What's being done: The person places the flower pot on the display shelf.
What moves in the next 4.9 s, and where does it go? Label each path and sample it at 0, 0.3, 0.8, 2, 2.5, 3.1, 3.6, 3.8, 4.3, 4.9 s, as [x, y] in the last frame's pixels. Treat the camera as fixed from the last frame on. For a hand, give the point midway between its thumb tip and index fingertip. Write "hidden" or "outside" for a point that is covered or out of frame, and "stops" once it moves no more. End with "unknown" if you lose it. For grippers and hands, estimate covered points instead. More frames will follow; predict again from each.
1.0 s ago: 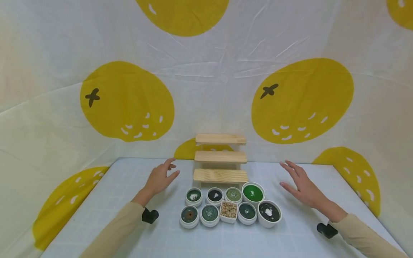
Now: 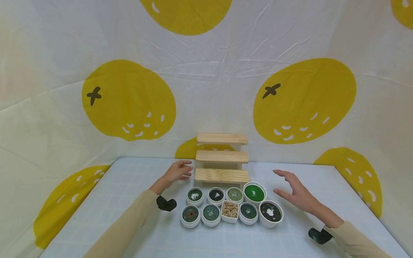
large white pot with black filling: [270, 214] [270, 214] [270, 214] [270, 213] [271, 213] [271, 213] [274, 207] [273, 204] [269, 195] [258, 179]
left hand: [190, 166] [193, 168] [195, 172] stops
right hand: [275, 182] [273, 185] [272, 192] [271, 214] [270, 215] [271, 214] [273, 208] [272, 205] [268, 194] [256, 178]

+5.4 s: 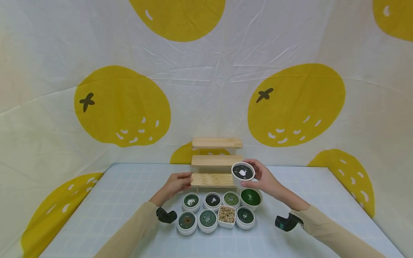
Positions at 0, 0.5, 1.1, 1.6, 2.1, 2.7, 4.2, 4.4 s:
large white pot with black filling: [243, 174] [232, 167] [222, 155] [215, 147] [207, 140] [204, 137] stops
right hand: [242, 173] [230, 166] [221, 155] [214, 145] [206, 137] [203, 134] stops

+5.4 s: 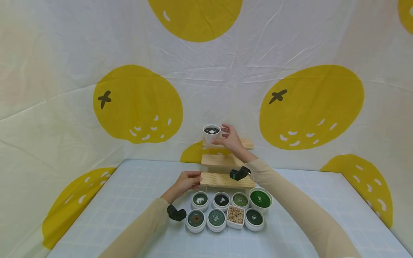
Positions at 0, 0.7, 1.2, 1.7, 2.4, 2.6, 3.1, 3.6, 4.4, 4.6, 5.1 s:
right hand: [217, 133] [231, 134] [241, 144] [256, 159] [264, 175] [267, 179] [269, 190] [268, 197] [261, 201] stops

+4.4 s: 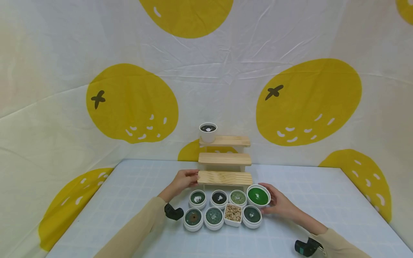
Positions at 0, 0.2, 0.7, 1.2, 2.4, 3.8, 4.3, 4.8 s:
large white pot with bright green filling: [258, 197] [258, 197] [257, 197] [258, 197] [258, 184] [243, 164] [236, 155] [232, 147]
right hand: [259, 199] [258, 199] [257, 199] [258, 199] [257, 185] [243, 164] [236, 155] [232, 147]

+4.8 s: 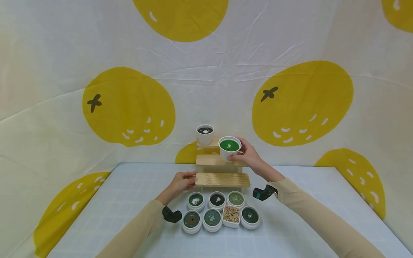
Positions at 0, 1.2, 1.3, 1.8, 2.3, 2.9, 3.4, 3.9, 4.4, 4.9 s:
large white pot with bright green filling: [229, 148] [226, 137] [225, 136] [225, 135] stops
right hand: [229, 149] [226, 137] [225, 136] [226, 135] [226, 135] [226, 135] [230, 133] [240, 137] [244, 156] [251, 178]

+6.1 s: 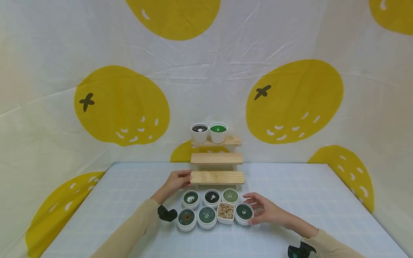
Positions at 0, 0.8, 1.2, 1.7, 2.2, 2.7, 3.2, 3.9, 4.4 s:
small round white pot with dark green filling: [244, 214] [244, 214] [244, 213] [244, 213] [244, 214] [246, 213] [248, 201] [246, 172] [241, 158]
right hand: [245, 210] [246, 214] [245, 216] [244, 216] [243, 216] [245, 216] [248, 204] [246, 174] [241, 159]

